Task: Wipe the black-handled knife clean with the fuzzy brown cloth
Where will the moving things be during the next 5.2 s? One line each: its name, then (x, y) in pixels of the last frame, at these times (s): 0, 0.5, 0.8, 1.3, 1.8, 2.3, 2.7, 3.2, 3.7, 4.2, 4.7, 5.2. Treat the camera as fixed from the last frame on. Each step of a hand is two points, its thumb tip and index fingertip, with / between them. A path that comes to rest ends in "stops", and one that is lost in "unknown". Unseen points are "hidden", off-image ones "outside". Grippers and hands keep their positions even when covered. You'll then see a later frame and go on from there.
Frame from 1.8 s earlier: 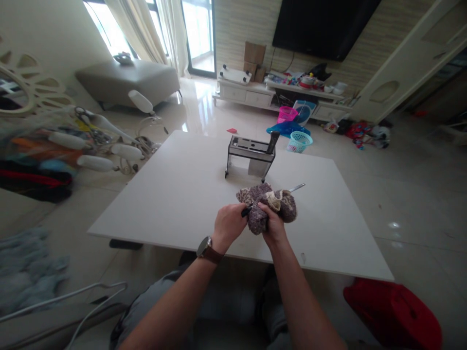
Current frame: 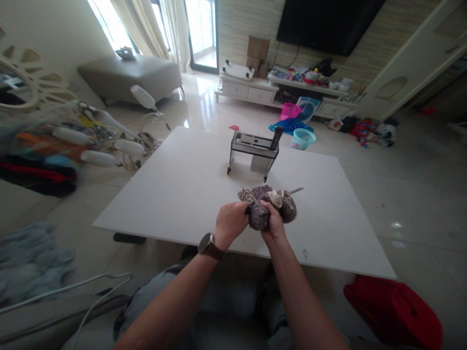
fuzzy brown cloth: (268, 204) (268, 204) (268, 204) (268, 204) (268, 205) (268, 205) (268, 205) (268, 205) (267, 205) (292, 199) (276, 199) (269, 205)
right hand: (261, 201)/(262, 197) (261, 201)/(262, 198) (261, 201)/(261, 198) (261, 201)/(261, 198) (261, 201)/(261, 198) (261, 201)/(262, 197) (261, 201)/(262, 198) (261, 201)/(262, 197) (261, 201)/(262, 198) (286, 194)/(288, 189) (270, 196)/(272, 192) (262, 201)/(263, 197)

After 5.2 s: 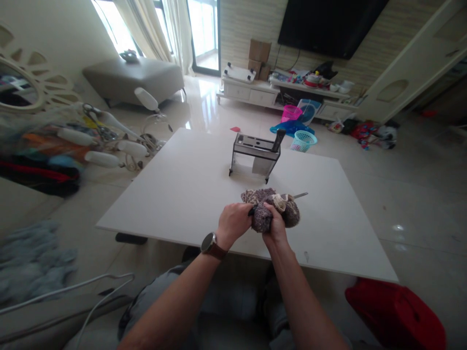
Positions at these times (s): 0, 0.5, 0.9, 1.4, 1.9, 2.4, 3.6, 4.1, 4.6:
black-handled knife: (271, 205) (269, 205) (268, 206) (267, 206) (267, 206) (268, 206) (271, 196) (278, 199) (277, 207)
fuzzy brown cloth: (271, 207) (269, 207) (269, 208) (268, 208) (267, 208) (268, 208) (289, 198) (304, 199) (318, 201)
left hand: (249, 213)/(249, 217) (248, 213)/(249, 216) (248, 214)/(249, 217) (247, 213)/(248, 217) (247, 213)/(248, 217) (248, 213)/(249, 216) (252, 207)/(247, 213) (255, 213)/(253, 219) (258, 217)/(249, 222)
right hand: (264, 203)/(265, 199) (264, 203)/(265, 199) (263, 203)/(264, 200) (262, 203)/(263, 200) (263, 203)/(263, 200) (263, 203)/(265, 200) (285, 195)/(286, 189) unknown

